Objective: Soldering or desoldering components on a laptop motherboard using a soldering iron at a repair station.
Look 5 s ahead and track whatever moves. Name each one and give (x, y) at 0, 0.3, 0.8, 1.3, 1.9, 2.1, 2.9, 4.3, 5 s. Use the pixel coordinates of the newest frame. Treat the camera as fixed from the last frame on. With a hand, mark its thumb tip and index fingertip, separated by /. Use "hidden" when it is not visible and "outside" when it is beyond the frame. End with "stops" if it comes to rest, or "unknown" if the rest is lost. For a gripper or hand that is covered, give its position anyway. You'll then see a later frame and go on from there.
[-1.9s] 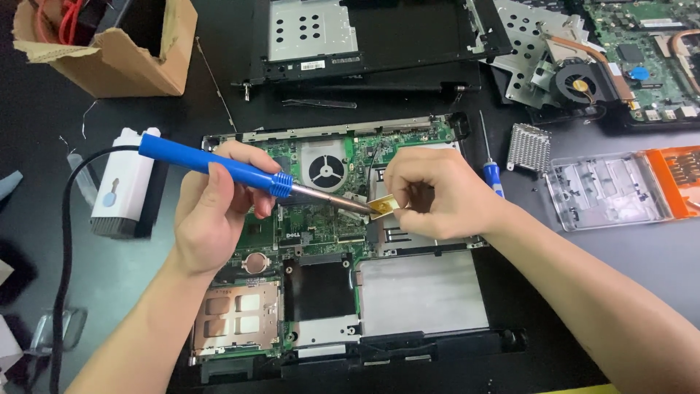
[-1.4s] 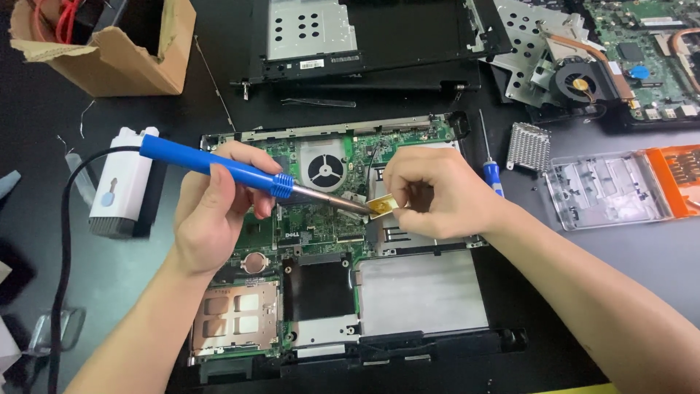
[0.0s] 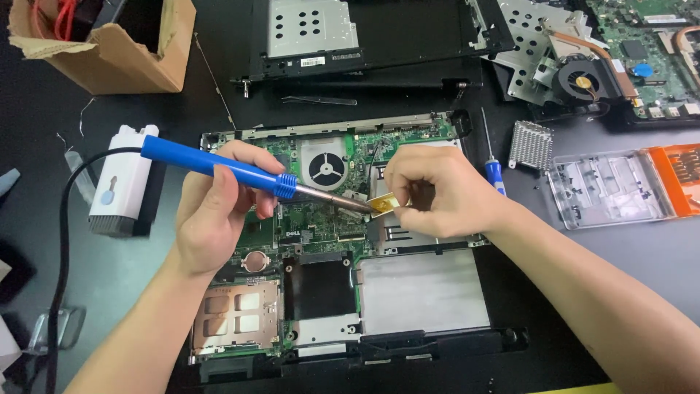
left hand: (216, 165)/(280, 170) (216, 167)/(281, 169) (217, 165)/(282, 170) (223, 169)/(284, 171) (233, 171)/(285, 173) (244, 175)/(285, 173) (245, 171)/(286, 172) stops

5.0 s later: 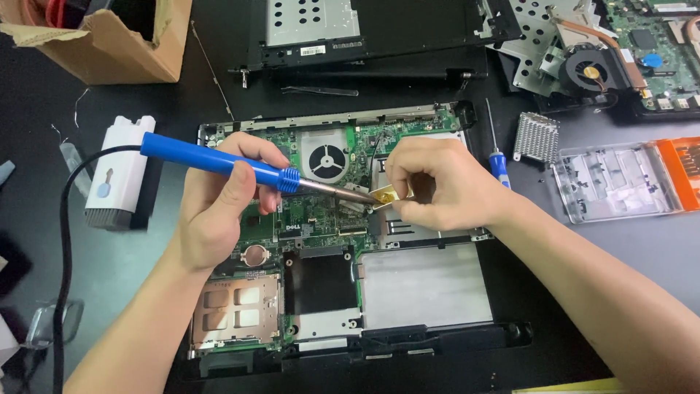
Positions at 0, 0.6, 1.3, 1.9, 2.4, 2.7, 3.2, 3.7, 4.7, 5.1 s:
left hand: (244, 161)/(286, 163) (246, 161)/(288, 165) (249, 160)/(287, 164) (248, 161)/(286, 165) (251, 162)/(286, 167) (252, 163)/(286, 167) (252, 163)/(286, 166) (251, 161)/(286, 167) (256, 164)/(286, 168) (272, 174)/(298, 172)

